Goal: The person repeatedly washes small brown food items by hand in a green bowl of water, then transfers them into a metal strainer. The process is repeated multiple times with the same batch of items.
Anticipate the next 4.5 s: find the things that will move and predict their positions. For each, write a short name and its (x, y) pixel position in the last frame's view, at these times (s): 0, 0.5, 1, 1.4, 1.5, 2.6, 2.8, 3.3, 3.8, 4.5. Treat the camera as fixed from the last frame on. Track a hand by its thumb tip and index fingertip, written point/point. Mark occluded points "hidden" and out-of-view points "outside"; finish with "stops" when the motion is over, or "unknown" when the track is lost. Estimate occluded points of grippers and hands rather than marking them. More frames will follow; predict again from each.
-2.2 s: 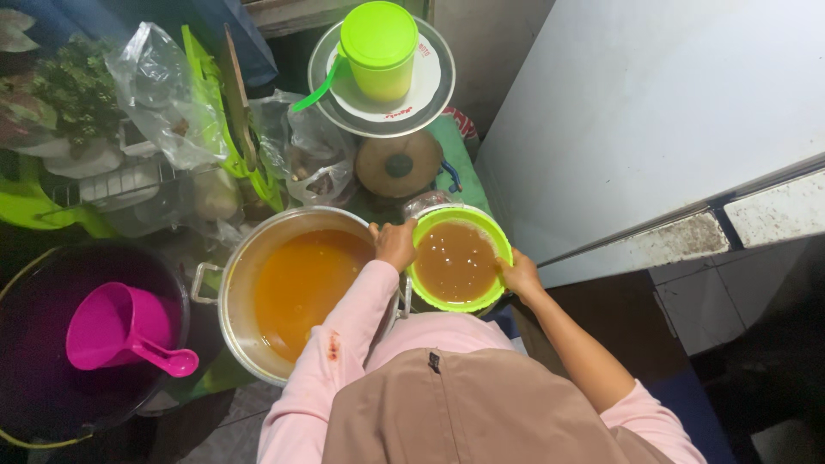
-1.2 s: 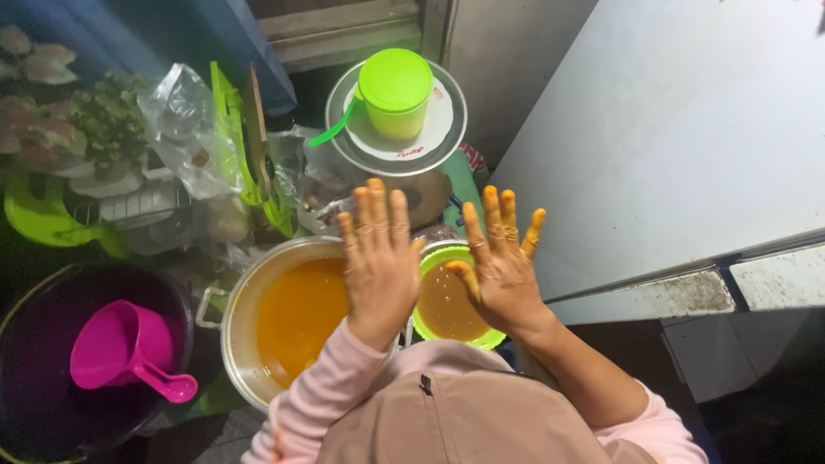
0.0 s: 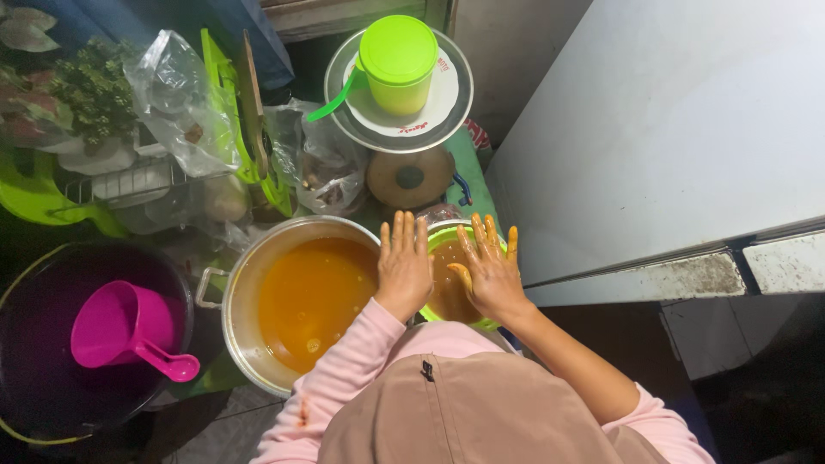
green plastic bowl: (459, 277) (459, 275) (465, 273) (472, 268) (471, 265) (455, 265) (448, 265) (441, 274) (392, 292) (287, 284)
round metal strainer: hidden hidden hidden hidden hidden (473, 311) (473, 311) (481, 284) (505, 278) (453, 301)
bunch of small brown food bits: hidden hidden hidden hidden hidden hidden hidden (473, 306) (489, 279) (448, 295)
left hand: (433, 255)/(420, 217) (417, 260)/(415, 238) (421, 252)/(422, 249) (422, 249)/(422, 240) (422, 249)/(421, 238) (402, 288)/(403, 252) (399, 296)/(400, 264) (399, 315)/(392, 280) (362, 334)/(350, 301) (278, 331)/(266, 301)
right hand: (453, 267)/(462, 226) (492, 269)/(500, 245) (505, 267)/(516, 259) (518, 255)/(527, 245) (520, 250)/(529, 241) (527, 219)/(514, 230) (521, 237)/(517, 237) (516, 276)/(529, 262) (557, 259)/(560, 250) (525, 266)/(525, 255)

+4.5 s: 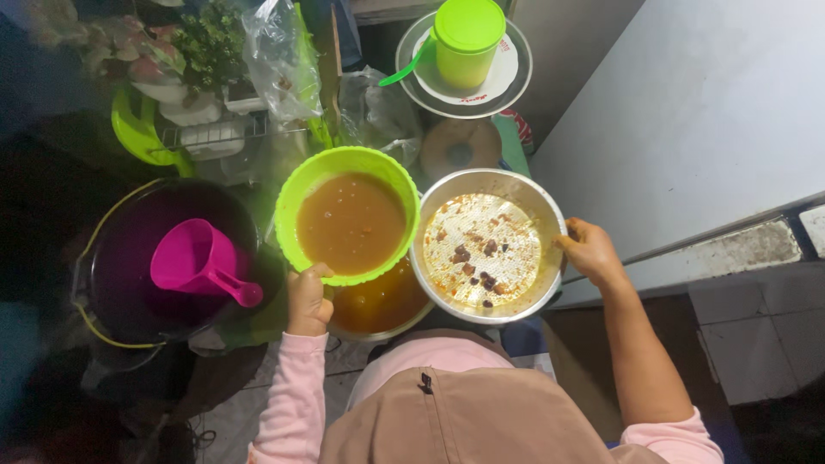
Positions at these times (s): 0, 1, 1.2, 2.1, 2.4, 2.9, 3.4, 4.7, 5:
green plastic bowl: (348, 215) (356, 205) (381, 208) (503, 255) (499, 245) (464, 130) (462, 71) (462, 3) (462, 1)
round metal strainer: (487, 245) (512, 191) (543, 170) (611, 194) (615, 203) (618, 245) (552, 238) (519, 177) (517, 173)
bunch of small brown food bits: (480, 263) (500, 216) (524, 202) (563, 217) (567, 223) (576, 258) (527, 255) (502, 211) (501, 206)
left hand: (329, 270)/(321, 245) (335, 256)/(330, 234) (353, 254)/(350, 228) (475, 287)/(475, 264) (474, 281)/(471, 258) (432, 172)/(430, 156) (431, 115)/(428, 94) (436, 44)/(431, 29) (437, 40)/(434, 25)
right hand: (554, 238)/(554, 230) (593, 204)/(592, 197) (627, 193)/(625, 190) (674, 200)/(670, 195) (677, 209)/(672, 202) (689, 239)/(683, 232) (622, 231)/(615, 227) (586, 186)/(582, 184) (584, 181)/(579, 180)

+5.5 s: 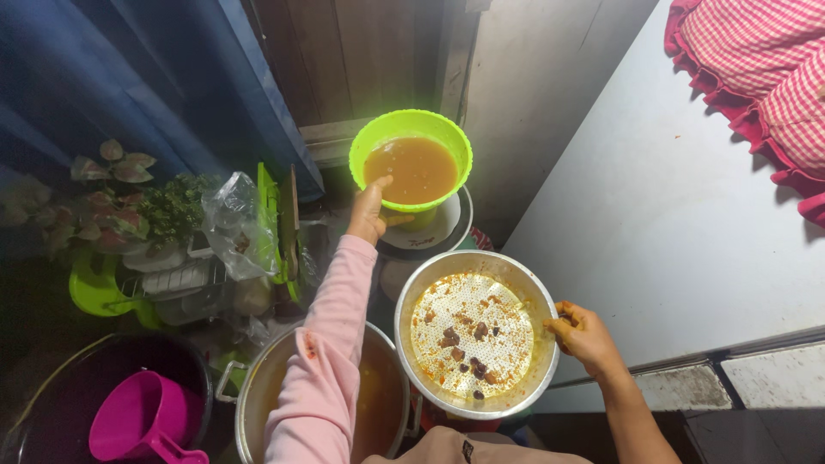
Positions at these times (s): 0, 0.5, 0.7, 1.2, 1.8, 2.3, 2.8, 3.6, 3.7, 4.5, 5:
round metal strainer: (477, 334) (478, 334) (478, 335) (479, 336) (478, 338) (459, 334) (449, 353) (440, 353) (438, 353) (433, 358) (430, 360)
bunch of small brown food bits: (467, 349) (468, 350) (468, 350) (469, 350) (469, 357) (447, 357) (441, 390) (435, 414) (455, 415) hidden hidden
left hand: (389, 176)/(392, 176) (385, 169)/(387, 172) (384, 170)/(386, 173) (384, 171)/(375, 175) (382, 189)/(366, 195) (402, 343)/(396, 327) (398, 375)/(400, 362) (383, 373)/(391, 363) (381, 374)/(390, 363) (373, 376)/(385, 361) (363, 369)/(386, 355)
right hand: (547, 323)/(542, 318) (547, 322)/(543, 316) (547, 322)/(543, 317) (548, 321)/(543, 317) (548, 326)/(544, 322) (529, 326)/(525, 322) (424, 353)/(422, 333) (431, 426)/(429, 418) (451, 411)/(450, 406) (461, 416)/(463, 408) (451, 435)/(460, 430)

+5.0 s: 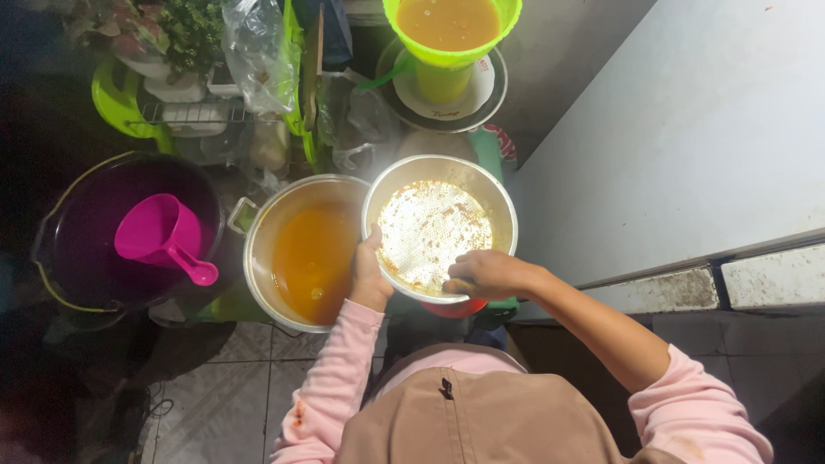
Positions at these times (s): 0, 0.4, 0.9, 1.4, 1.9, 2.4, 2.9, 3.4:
green plastic bowl: (451, 14) (451, 14) (451, 14) (451, 14) (451, 14) (451, 14) outside (446, 2)
round metal strainer: (440, 228) (416, 228) (369, 237) (358, 243) (401, 223) (393, 199) (369, 173) (351, 163)
bunch of small brown food bits: hidden hidden (452, 275) (445, 268) (440, 271) (435, 275) stops
left hand: (375, 225)/(398, 218) (358, 231)/(377, 223) (310, 250)/(322, 242) (301, 261)/(314, 252) (339, 232)/(357, 222) (328, 206)/(345, 198) (307, 176)/(326, 170) (291, 173)/(308, 163)
right hand: (450, 286)/(459, 285) (476, 218)/(482, 244) (451, 257)/(449, 263) (440, 263)/(452, 260) (481, 197)/(468, 204) (474, 105)/(470, 111) (458, 34)/(452, 48) (457, 39)/(451, 43)

